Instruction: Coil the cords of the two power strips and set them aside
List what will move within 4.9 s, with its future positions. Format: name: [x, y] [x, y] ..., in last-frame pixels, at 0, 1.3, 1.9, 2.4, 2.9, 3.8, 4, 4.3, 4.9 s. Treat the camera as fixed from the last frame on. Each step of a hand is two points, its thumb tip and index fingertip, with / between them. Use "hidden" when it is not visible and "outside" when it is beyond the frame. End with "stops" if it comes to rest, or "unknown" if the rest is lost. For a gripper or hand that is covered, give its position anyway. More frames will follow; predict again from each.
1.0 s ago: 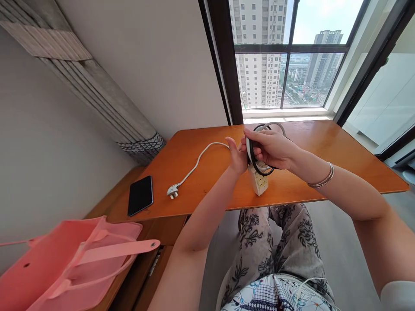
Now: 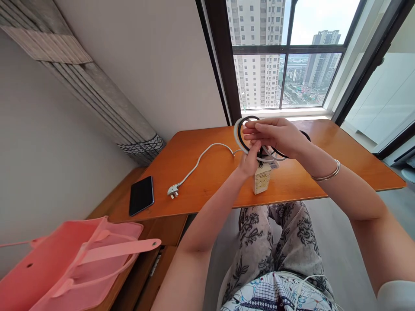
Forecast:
yellow power strip with black cord: [262, 178] [257, 175] [254, 174] [259, 179] [259, 179] [263, 171] [264, 172] [264, 175] [266, 182]
white power strip with white cord: [270, 162] hidden hidden [277, 169] [278, 169] hidden hidden hidden [289, 168]
left hand: [260, 137]/[262, 146] [240, 126]/[251, 132] [254, 135]/[257, 123] [266, 154]/[267, 149] [279, 130]/[287, 129] [258, 127]/[263, 130] [257, 128]/[261, 132] [258, 129]/[265, 132] [273, 144]/[268, 125]
right hand: [250, 126]/[248, 128] [266, 141]/[257, 130] [254, 148]/[247, 135] [262, 146]/[244, 140] [257, 144]/[254, 144] [265, 136]/[268, 126] [266, 134]/[275, 123] [270, 130]/[276, 119] [266, 122]/[259, 110]

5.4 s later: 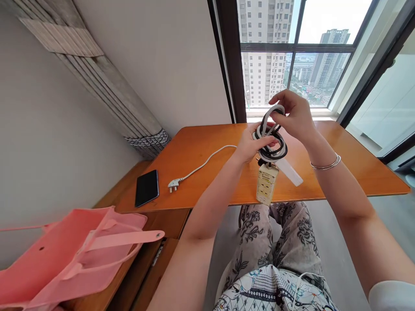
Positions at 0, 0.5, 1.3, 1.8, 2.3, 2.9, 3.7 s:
yellow power strip with black cord: [266, 184] [267, 179] [270, 176] [262, 184] [254, 183] [248, 183] hidden
white power strip with white cord: [289, 171] [286, 164] [297, 167] [283, 172] [265, 177] [260, 173] [259, 185]
left hand: [276, 137]/[273, 128] [239, 131]/[242, 130] [240, 141]/[233, 141] [287, 144]/[272, 137] [275, 153]/[260, 114] [272, 146]/[248, 114] [271, 149]/[255, 119]
right hand: [271, 113]/[267, 100] [275, 118]/[276, 121] [288, 112]/[290, 121] [275, 114]/[279, 119] [277, 124]/[282, 128] [272, 152]/[268, 153] [275, 145]/[271, 142]

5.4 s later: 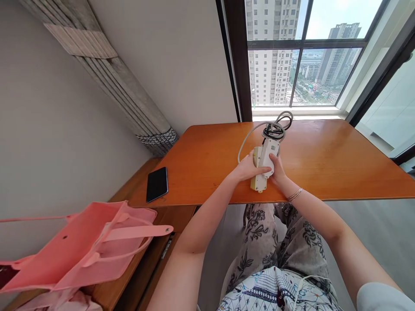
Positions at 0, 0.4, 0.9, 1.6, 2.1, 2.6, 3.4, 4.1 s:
yellow power strip with black cord: [259, 171] [236, 165] [199, 156] [203, 155] stops
white power strip with white cord: [268, 157] [248, 155] [209, 148] [217, 147] stops
left hand: [269, 170]/[261, 152] [246, 163]/[237, 149] [211, 149]/[195, 145] [242, 154]/[238, 142] [255, 159]/[257, 155] [253, 157]/[256, 156] stops

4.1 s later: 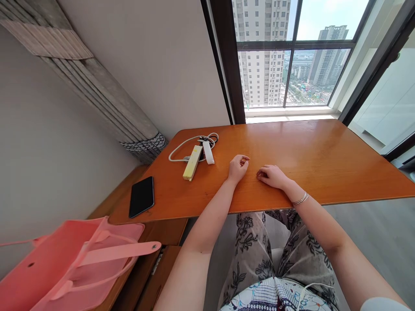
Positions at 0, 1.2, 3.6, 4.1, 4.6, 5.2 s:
left hand: [247, 161]/[249, 160] [247, 162]/[249, 161] [247, 164]/[250, 163] [249, 164]/[251, 163] [250, 164]/[252, 164] [237, 154]/[234, 144]

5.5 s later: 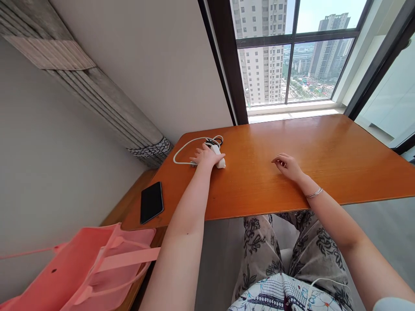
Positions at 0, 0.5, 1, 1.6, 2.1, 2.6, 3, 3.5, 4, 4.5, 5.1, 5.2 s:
yellow power strip with black cord: [204, 171] [209, 176] [233, 178] [235, 187] [227, 184] [225, 183] [225, 184] [229, 183] stops
white power strip with white cord: [218, 156] [219, 160] [246, 172] [255, 177] [253, 183] stops
left hand: [224, 156]/[206, 146] [223, 159]/[218, 148] [245, 173]/[251, 155] [252, 181]/[258, 162] [276, 150]/[271, 152] [271, 151]/[271, 150] [270, 151]/[271, 149] [275, 153]/[271, 151] [271, 151]/[268, 149] [275, 154]/[271, 151] [274, 156]/[273, 152] [271, 153]/[271, 150]
right hand: [276, 162]/[271, 164] [272, 160]/[271, 157] [289, 144]/[272, 152] [278, 158]/[274, 149] [281, 156]/[273, 146] [282, 153]/[273, 154] [280, 157]/[274, 152] [281, 151]/[277, 155] [279, 156]/[274, 151] [275, 158]/[276, 155] [277, 156]/[276, 155] [276, 159]/[274, 152]

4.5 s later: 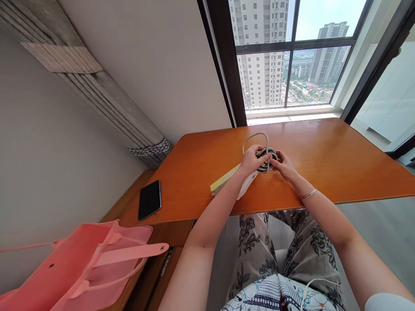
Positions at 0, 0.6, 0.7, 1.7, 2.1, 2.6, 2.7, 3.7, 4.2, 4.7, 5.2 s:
yellow power strip with black cord: [224, 180] [225, 180] [224, 180] [224, 181] [226, 181] [229, 179] [229, 179] [219, 179] [214, 170] [215, 168] [226, 165]
white power strip with white cord: [248, 183] [249, 183] [248, 183] [250, 182] [250, 181] [243, 180] [247, 180] [245, 173] [232, 164] [233, 164] [221, 146]
left hand: [270, 155]/[267, 152] [269, 157]/[269, 153] [266, 154]/[266, 151] [260, 156]/[257, 145] [256, 145]/[250, 139] [269, 153]/[272, 146] [265, 153]/[270, 146] [246, 177]/[245, 164] [236, 167]/[235, 155] [245, 163]/[241, 159] [231, 147]/[232, 141]
right hand: [269, 159]/[271, 156] [272, 157]/[271, 156] [271, 160]/[269, 153] [273, 156]/[275, 150] [273, 158]/[276, 150] [265, 167]/[259, 163] [267, 165]/[259, 163] [293, 147]/[295, 143] [310, 142]/[313, 145] [313, 151]/[322, 142] [315, 152]/[318, 149]

